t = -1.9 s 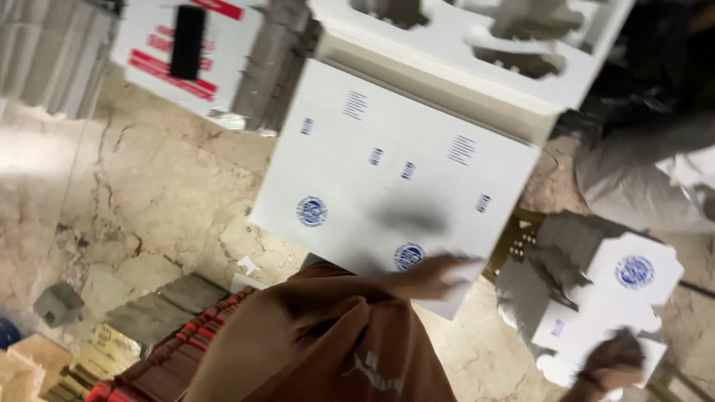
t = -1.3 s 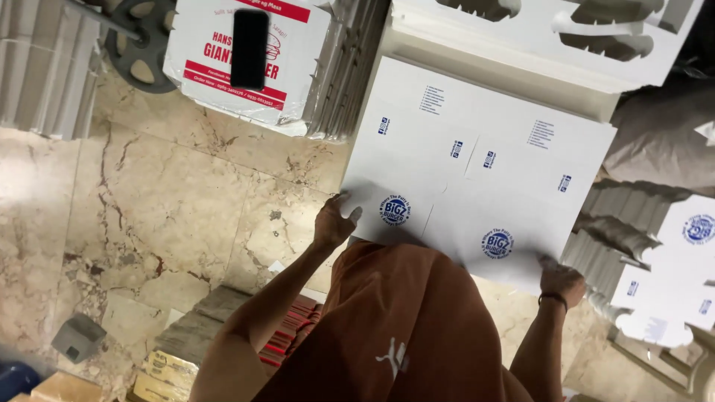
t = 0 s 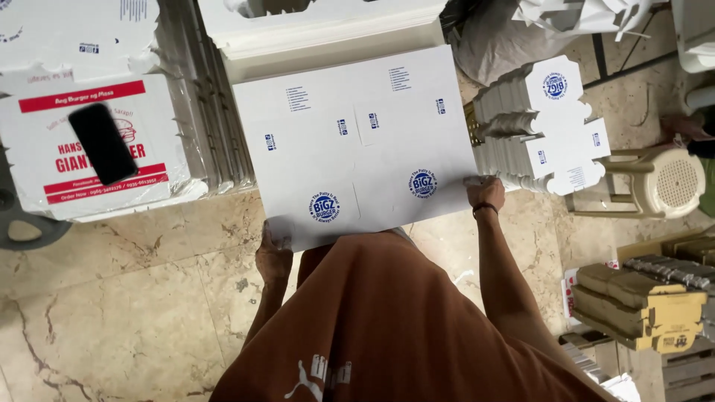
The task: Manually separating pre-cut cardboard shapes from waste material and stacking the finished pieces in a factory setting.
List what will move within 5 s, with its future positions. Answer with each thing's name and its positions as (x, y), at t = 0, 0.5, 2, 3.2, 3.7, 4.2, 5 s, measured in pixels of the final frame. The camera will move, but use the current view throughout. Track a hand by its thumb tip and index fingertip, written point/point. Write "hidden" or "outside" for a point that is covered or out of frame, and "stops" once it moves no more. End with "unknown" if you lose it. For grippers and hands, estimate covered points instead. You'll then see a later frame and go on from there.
bundle of white die-cut cardboard sheets: (357, 148) (353, 145) (370, 141) (367, 149) (360, 176) (365, 174) (374, 169)
left hand: (287, 238)/(267, 222) (285, 236)/(266, 222) (284, 238)/(266, 220) (284, 225)/(281, 222) (271, 258)/(265, 249) (336, 230)/(308, 218) (446, 210)/(430, 162)
right hand: (472, 186)/(476, 180) (470, 182)/(474, 179) (475, 181)/(472, 176) (463, 186)/(463, 173) (483, 209)/(481, 184) (473, 219)/(464, 216) (469, 215)/(464, 227)

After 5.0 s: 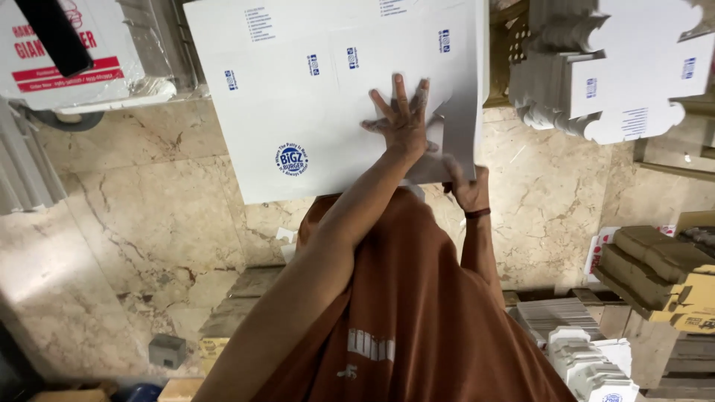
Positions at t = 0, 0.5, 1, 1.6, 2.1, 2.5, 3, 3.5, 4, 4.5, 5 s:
bundle of white die-cut cardboard sheets: (337, 87) (336, 93) (342, 83) (341, 85) (337, 89) (339, 91) (333, 88) (336, 85) (333, 96) (338, 118) (341, 126)
left hand: (433, 147)/(421, 83) (441, 98)/(413, 40) (432, 85)/(417, 32) (442, 82)/(434, 36) (415, 94)/(450, 56) (388, 147)/(402, 89) (385, 147)/(402, 83) (380, 134)/(410, 70) (315, 166)/(320, 110) (307, 168)/(311, 120) (282, 162)/(308, 120)
right hand: (452, 158)/(448, 171) (457, 111)/(448, 123) (448, 109)/(454, 125) (468, 111)/(462, 112) (461, 84)/(468, 99) (439, 173)/(430, 167) (381, 161)/(373, 184) (363, 177)/(359, 159) (313, 181)/(322, 206) (313, 190)/(322, 198) (271, 197)/(277, 199)

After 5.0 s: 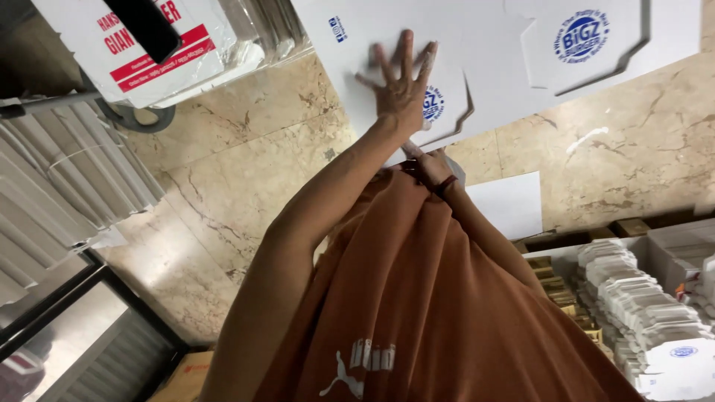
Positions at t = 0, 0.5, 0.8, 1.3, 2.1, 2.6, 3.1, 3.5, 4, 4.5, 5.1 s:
bundle of white die-cut cardboard sheets: (486, 39) (483, 22) (488, 7) outside outside outside outside outside outside outside outside
left hand: (406, 107)/(437, 44) (399, 97)/(376, 45) (371, 134)/(375, 136) (411, 112)/(410, 123) (370, 109)/(392, 109) (373, 109)/(385, 122) (367, 134)/(379, 113) (389, 137)/(394, 115) (424, 55)/(381, 21) (464, 20)/outside (446, 22)/outside
right hand: (401, 151)/(407, 152) (404, 146)/(393, 150) (406, 189)/(419, 190) (419, 121)/(433, 123) (370, 84)/(396, 72) (373, 85)/(391, 87) (382, 85)/(403, 85) (530, 41)/(550, 44) (490, 37)/(506, 56) (491, 41)/(523, 62) (511, 20)/(508, 30)

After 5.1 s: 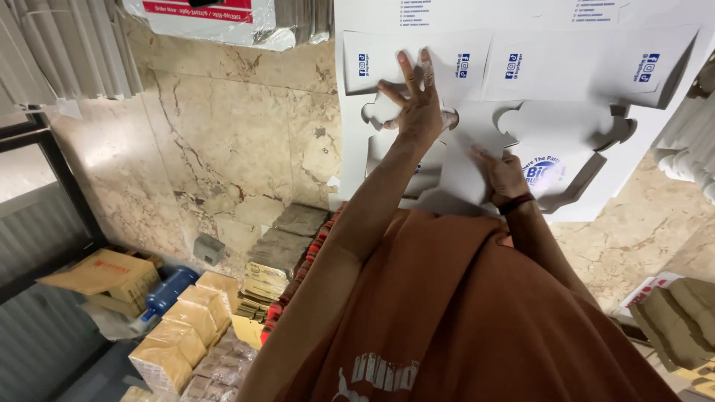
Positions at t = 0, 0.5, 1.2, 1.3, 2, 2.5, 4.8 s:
bundle of white die-cut cardboard sheets: (486, 89) (480, 94) (480, 110) (477, 108) (478, 101) (476, 99) (493, 145)
left hand: (434, 113)/(422, 55) (436, 118)/(417, 57) (472, 165)/(465, 151) (480, 163)/(474, 151) (493, 161)/(484, 165) (482, 172)/(471, 156) (485, 254)/(487, 252)
right hand: (472, 147)/(469, 149) (470, 160)/(466, 147) (504, 136)/(514, 160) (494, 136)/(514, 158) (506, 122)/(520, 148) (504, 132)/(515, 127) (649, 213)/(690, 216)

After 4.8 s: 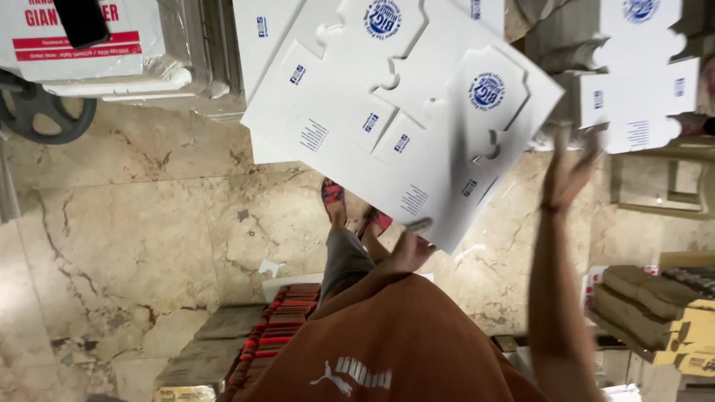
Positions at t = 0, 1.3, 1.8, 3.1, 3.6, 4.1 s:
bundle of white die-cut cardboard sheets: (397, 106) (360, 75) (363, 74) (378, 78) (370, 85) (359, 89)
left hand: (430, 220)/(432, 218) (312, 188)/(316, 188) (487, 110)/(443, 59) (456, 144)/(461, 86) (406, 145)/(432, 94) (382, 128)/(424, 103)
right hand: (543, 140)/(572, 130) (496, 122)/(480, 127) (480, 146)/(468, 138) (490, 144)/(489, 170) (452, 146)/(447, 150) (434, 147)/(416, 164)

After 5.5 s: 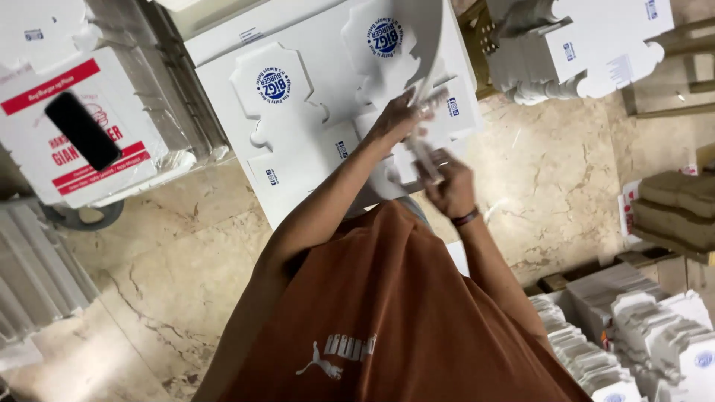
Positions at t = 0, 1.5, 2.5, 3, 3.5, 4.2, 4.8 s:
bundle of white die-cut cardboard sheets: (341, 123) (307, 136) (358, 92) (342, 117) (342, 118) (335, 136) (345, 136)
bunch of white burger box blanks: (408, 112) (445, 107) (604, 3) (591, 10) (568, 49) stops
left hand: (431, 111)/(422, 101) (380, 115)/(386, 119) (391, 146)/(376, 139) (332, 187)/(311, 174) (278, 227)/(266, 218) (274, 225)/(260, 217) (351, 159)/(299, 136)
right hand: (417, 178)/(425, 170) (500, 134)/(504, 143) (647, 37)/(648, 36) (635, 57)/(677, 63) (395, 159)/(398, 145) (371, 153)/(394, 152) (366, 169)/(379, 159)

